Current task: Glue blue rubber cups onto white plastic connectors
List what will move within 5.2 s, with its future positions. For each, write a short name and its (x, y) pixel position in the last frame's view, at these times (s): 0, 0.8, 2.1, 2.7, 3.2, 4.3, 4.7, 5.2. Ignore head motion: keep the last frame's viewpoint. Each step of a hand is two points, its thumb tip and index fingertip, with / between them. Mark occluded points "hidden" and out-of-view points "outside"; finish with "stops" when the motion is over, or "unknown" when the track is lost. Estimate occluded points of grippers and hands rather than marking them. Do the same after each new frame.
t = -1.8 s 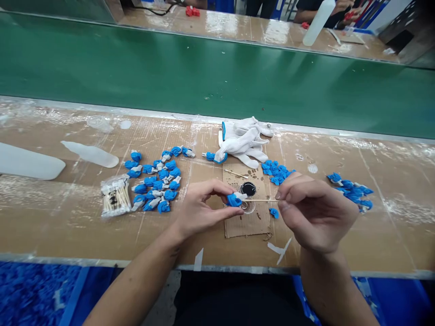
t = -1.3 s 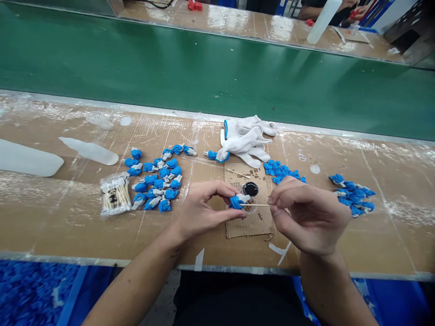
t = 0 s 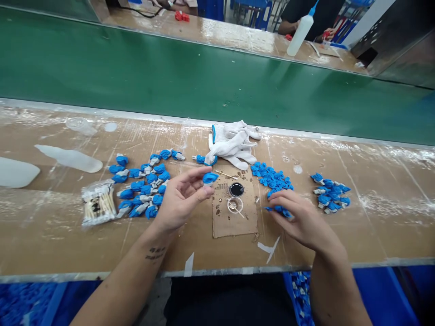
wooden cotton swab: (237, 210) (237, 210) (237, 210) (235, 211) (232, 206) (232, 192) (227, 193) (247, 196)
blue and white connector: (210, 178) (220, 190) hidden (337, 211) stops
blue and white connector: (177, 156) (177, 156) (175, 155) (175, 160) (185, 167) (219, 191) (219, 192) (216, 189)
small blue rubber cup: (269, 209) (225, 185) hidden hidden hidden hidden hidden hidden
left hand: (215, 188)/(211, 169) (230, 210)/(218, 191) (172, 163)/(181, 151) (177, 166)/(178, 154) (195, 170)/(184, 161) (224, 199)/(215, 183) (224, 200)/(215, 185) (220, 198)/(206, 190)
right hand: (274, 209)/(271, 211) (232, 200)/(221, 198) unknown

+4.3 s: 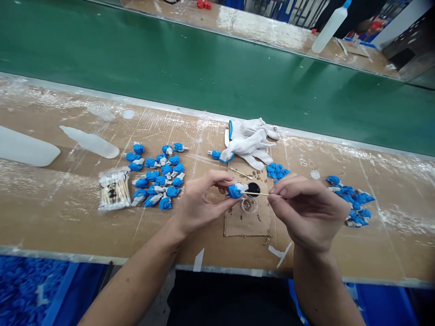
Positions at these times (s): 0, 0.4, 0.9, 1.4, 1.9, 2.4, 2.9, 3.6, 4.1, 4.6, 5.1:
wooden cotton swab: (257, 194) (251, 195) (271, 200) (251, 213) stops
blue and white connector: (237, 190) (238, 191) (235, 187) (231, 177) (232, 177) (244, 191) (243, 193) (254, 224) (320, 213) (342, 216) (363, 225)
blue and white connector: (179, 147) (179, 147) (179, 147) (179, 147) (179, 147) (179, 147) (179, 147) (179, 147) (179, 147) (181, 153) (195, 156)
small blue rubber cup: hidden hidden hidden hidden (278, 182) (252, 199) (248, 190) hidden hidden hidden hidden
left hand: (241, 199)/(235, 182) (241, 200)/(235, 184) (236, 197)/(225, 189) (229, 185)/(222, 173) (229, 176)/(233, 166) (240, 194)/(243, 182) (246, 208)/(245, 192) (242, 224)/(243, 228) (211, 195)/(223, 173) (185, 151)/(190, 149) (202, 160)/(194, 146)
right hand: (269, 194)/(279, 203) (264, 196)/(274, 204) (286, 206)/(300, 214) (296, 207)/(292, 202) (283, 183)/(276, 184) (255, 197)/(253, 198) (249, 195)/(255, 192) (232, 237)/(237, 202) (288, 204)/(298, 186) (340, 216)/(341, 208) (277, 230)/(271, 224)

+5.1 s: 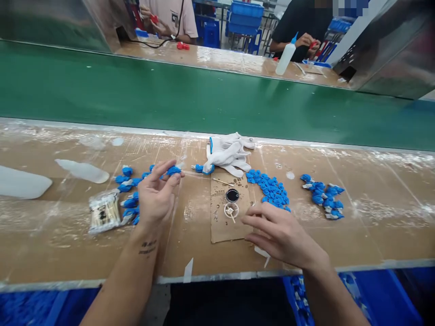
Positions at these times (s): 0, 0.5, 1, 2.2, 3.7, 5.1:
wooden cotton swab: (232, 216) (225, 205) (231, 211) (245, 198) (233, 214) (233, 214)
blue and white connector: (175, 171) (195, 177) (204, 184) (215, 196) (218, 197) hidden
left hand: (182, 174)/(174, 163) (200, 182)/(198, 171) (207, 191)/(204, 183) (219, 205)/(213, 188) (224, 211)/(222, 193) (194, 173)/(202, 169)
right hand: (254, 228)/(248, 223) (231, 210)/(229, 216) (241, 209)/(240, 213) (255, 200)/(257, 204) (239, 208)/(238, 209) unknown

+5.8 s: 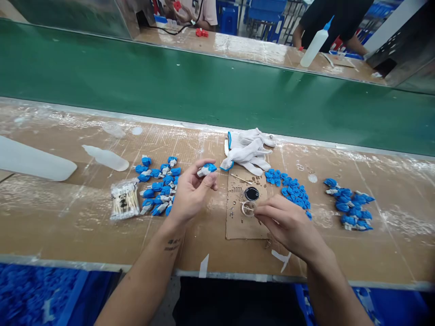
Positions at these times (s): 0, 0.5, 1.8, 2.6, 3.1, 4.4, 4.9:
wooden cotton swab: (250, 209) (272, 202) (262, 210) (252, 214) stops
blue and white connector: (207, 169) (231, 191) (238, 195) (220, 177) (232, 183) (254, 215) (351, 212)
small blue rubber cup: hidden hidden hidden (292, 208) (301, 205) (251, 209) hidden
left hand: (217, 172)/(215, 162) (240, 199)/(233, 188) (241, 202)/(242, 190) (231, 186)/(221, 170) (237, 188)/(231, 175) (240, 218)/(254, 221) (182, 170)/(181, 164)
right hand: (258, 211)/(253, 217) (282, 202)/(291, 207) (273, 215)/(273, 219) (288, 211)/(287, 207) (298, 205)/(297, 205) (246, 220)/(242, 204) (349, 213)/(352, 205)

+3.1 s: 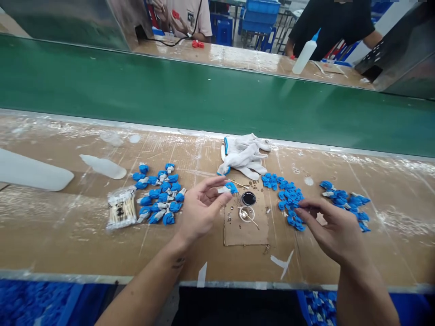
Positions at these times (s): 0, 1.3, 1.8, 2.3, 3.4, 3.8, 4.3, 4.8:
wooden cotton swab: (250, 219) (250, 219) (250, 219) (250, 219) (244, 211) (243, 212) (263, 206) (256, 209)
blue and white connector: (228, 188) (249, 219) (346, 213) (343, 217) hidden hidden hidden hidden
blue and white connector: (173, 178) (173, 178) hidden hidden (191, 169) (209, 182) (214, 182) (210, 178)
small blue rubber cup: (297, 207) (247, 214) hidden hidden hidden hidden hidden hidden
left hand: (233, 193)/(228, 180) (237, 223)/(250, 225) (179, 176)/(178, 170) (176, 172)/(176, 175) (193, 173)/(197, 162) (220, 188)/(214, 173) (216, 180)/(219, 172) (216, 179)/(214, 170)
right hand: (294, 208)/(294, 208) (242, 225)/(237, 209) (345, 214)/(348, 206) (333, 215)/(334, 210) (250, 216)/(247, 219) (253, 214)/(250, 218) (275, 205)/(280, 209) (267, 203)/(273, 205)

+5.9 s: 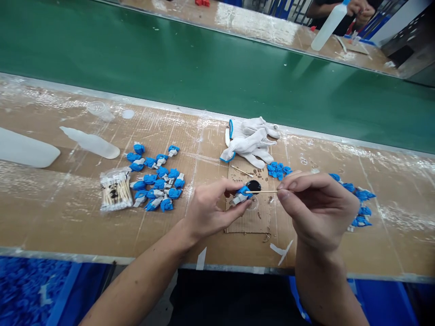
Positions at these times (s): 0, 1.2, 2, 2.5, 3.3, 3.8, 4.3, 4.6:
wooden cotton swab: (262, 192) (255, 210) stops
blue and white connector: (242, 195) (237, 184) (245, 193) (244, 191) (255, 228) (322, 233) (366, 236) (386, 237)
blue and white connector: (173, 150) (173, 150) (173, 150) (173, 150) (173, 150) (173, 150) (176, 151) (200, 155)
small blue rubber cup: hidden hidden (269, 199) (249, 192) hidden hidden hidden hidden
left hand: (251, 201)/(248, 189) (237, 190)/(235, 178) (251, 203)/(250, 182) (250, 202)/(241, 188) (254, 243)/(240, 227) (184, 156)/(184, 150) (178, 154)/(181, 148) (202, 161)/(197, 147)
right hand: (278, 187)/(288, 194) (292, 190)/(288, 184) (276, 199)/(276, 184) (251, 199)/(255, 189) (244, 254)/(245, 208) unknown

